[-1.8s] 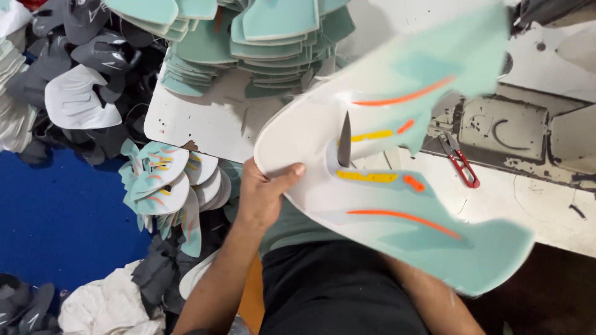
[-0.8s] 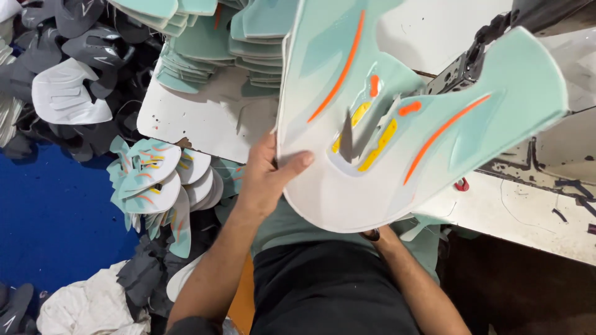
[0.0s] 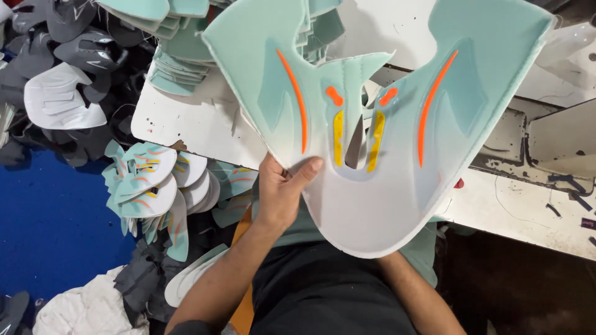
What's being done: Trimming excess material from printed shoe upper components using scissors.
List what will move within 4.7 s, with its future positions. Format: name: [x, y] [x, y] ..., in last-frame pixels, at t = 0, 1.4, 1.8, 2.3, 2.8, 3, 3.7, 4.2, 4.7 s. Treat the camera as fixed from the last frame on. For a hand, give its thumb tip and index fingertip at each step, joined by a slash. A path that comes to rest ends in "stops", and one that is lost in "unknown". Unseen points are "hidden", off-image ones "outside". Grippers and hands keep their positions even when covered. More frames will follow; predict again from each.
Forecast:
black-handled scissors: [355, 151] [351, 160] [354, 163] [347, 163] [349, 161] [349, 161] [356, 167] [360, 169] [349, 172]
mint and white shoe upper: [359, 135] [354, 164] [354, 183] [330, 193] [338, 191] [336, 188] [69, 186] [137, 244] [137, 244]
left hand: [317, 163]/[311, 141] [315, 169]/[316, 151] [316, 174]/[318, 159] [300, 170]/[306, 152] [307, 170]/[312, 155] [305, 171]/[307, 152] [66, 217]/[60, 241] outside [196, 68]/[152, 34]
right hand: [372, 213]/[367, 198] [388, 212]/[381, 200] [389, 210]/[381, 199] [385, 204]/[376, 195] [368, 193]/[365, 180] [352, 190]/[352, 174] [345, 195]/[347, 203] [349, 197]/[350, 205] [343, 201]/[343, 209]

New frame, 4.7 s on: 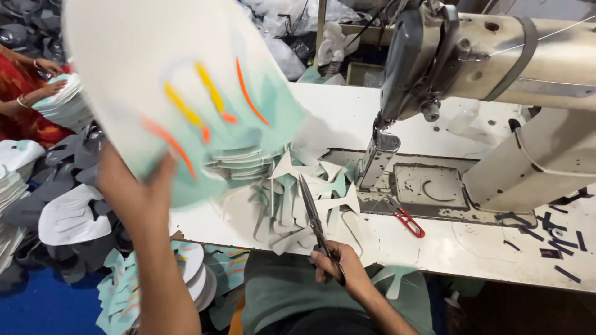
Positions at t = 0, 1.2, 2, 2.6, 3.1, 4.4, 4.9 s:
black-handled scissors: [317, 228] [314, 222] [322, 223] [319, 229] [317, 233] [299, 228] [306, 234]
mint and white shoe upper: [191, 98] [264, 192] [277, 184] [285, 187] [289, 186] [290, 196] [292, 199]
left hand: [179, 155]/[150, 138] [254, 227]/[243, 202] [264, 216]/[261, 195] [266, 213]/[268, 200] [261, 202]/[265, 190] [261, 195]/[249, 173] [265, 201]/[255, 183]
right hand: [313, 255]/[317, 263] [320, 278]/[316, 258] [321, 265]/[325, 260] [317, 257]/[315, 253] [321, 266]/[325, 267] [305, 260]/[295, 261] [301, 262]/[306, 268]

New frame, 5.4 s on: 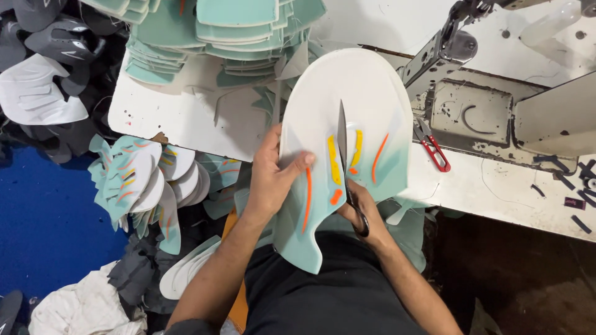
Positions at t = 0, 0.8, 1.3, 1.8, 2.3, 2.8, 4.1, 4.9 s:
black-handled scissors: [345, 167] [327, 132] [320, 129] [327, 131] [330, 139] [335, 132] [342, 140] [332, 146]
mint and white shoe upper: [345, 156] [344, 149] [343, 132] [350, 125] [342, 137] [336, 119] [341, 141] [321, 180]
left hand: [313, 154]/[300, 129] [276, 150]/[272, 128] [276, 163]/[269, 134] [282, 165]/[272, 134] [287, 162]/[280, 130] [297, 152]/[291, 132] [302, 157]/[299, 134] [281, 170]/[282, 153]
right hand: [333, 201]/[329, 194] [313, 200]/[307, 189] [314, 204]/[305, 200] [316, 201]/[312, 205] [328, 202]/[329, 182] [322, 202]/[319, 191] [344, 192]/[339, 174] [356, 188]/[350, 176]

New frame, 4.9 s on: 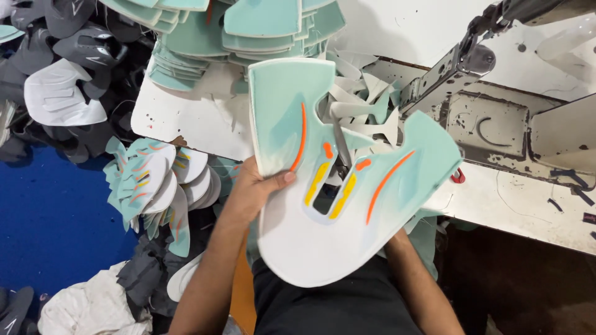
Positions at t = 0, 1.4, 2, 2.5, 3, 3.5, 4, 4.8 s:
black-handled scissors: [342, 154] [352, 164] [355, 164] [355, 167] [345, 168] [348, 155] [355, 157] [356, 172]
mint and white shoe upper: [332, 186] outside [145, 173] stops
mint and white shoe upper: hidden hidden outside [249, 27] [283, 68] [308, 90] [322, 102] [329, 108]
left hand: [293, 176]/[294, 159] outside outside unknown
right hand: [365, 195]/[359, 183] [346, 190]/[346, 201] [345, 195]/[345, 207] [346, 196]/[345, 208] [338, 217]/[328, 208] [336, 214]/[335, 199] [343, 201]/[341, 187] [352, 202]/[356, 209]

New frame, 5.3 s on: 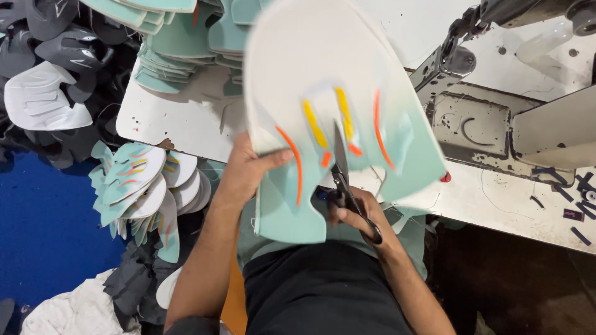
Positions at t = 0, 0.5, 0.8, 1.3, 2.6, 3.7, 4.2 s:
black-handled scissors: [342, 179] [346, 176] [339, 174] [336, 180] [341, 138] [336, 145] [323, 146]
mint and white shoe upper: [331, 121] [333, 122] [325, 121] [334, 143] [351, 162] [358, 155] [349, 146]
left hand: [290, 151]/[290, 133] [294, 153]/[296, 136] [286, 128]/[282, 112] [294, 140]/[283, 112] [306, 150]/[299, 122] [286, 157]/[276, 128] [284, 171]/[280, 150]
right hand: [339, 213]/[337, 212] [348, 213]/[349, 215] [340, 207]/[345, 212] [334, 215]/[322, 211] [331, 212]/[324, 188] [319, 204]/[315, 205] [318, 202]/[313, 209]

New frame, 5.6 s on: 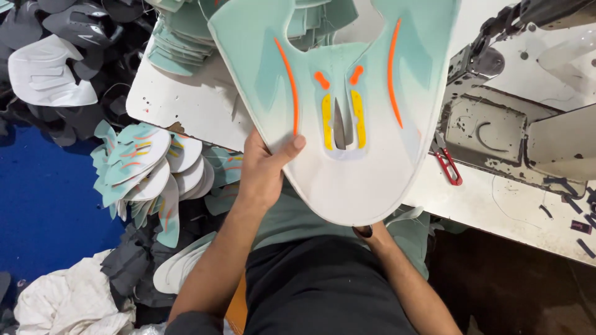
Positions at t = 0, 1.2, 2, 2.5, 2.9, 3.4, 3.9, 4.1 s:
black-handled scissors: [339, 132] [350, 137] [351, 140] [346, 138] [344, 136] [348, 144] [344, 146] [349, 157]
mint and white shoe upper: [344, 116] [352, 129] [351, 130] [350, 126] [349, 129] [354, 140] [348, 149] [352, 170]
left hand: [302, 141]/[298, 119] [317, 149]/[310, 129] [315, 147]/[309, 129] [315, 146]/[308, 131] [315, 148]/[311, 130] [319, 158]/[316, 139] [309, 159]/[308, 141] [313, 166]/[312, 150]
right hand: [350, 210]/[346, 195] [347, 213]/[353, 183] [348, 215]/[355, 181] [350, 213]/[356, 183] [360, 214]/[363, 191] [361, 214]/[362, 194] [358, 212]/[357, 194] [350, 206]/[348, 189]

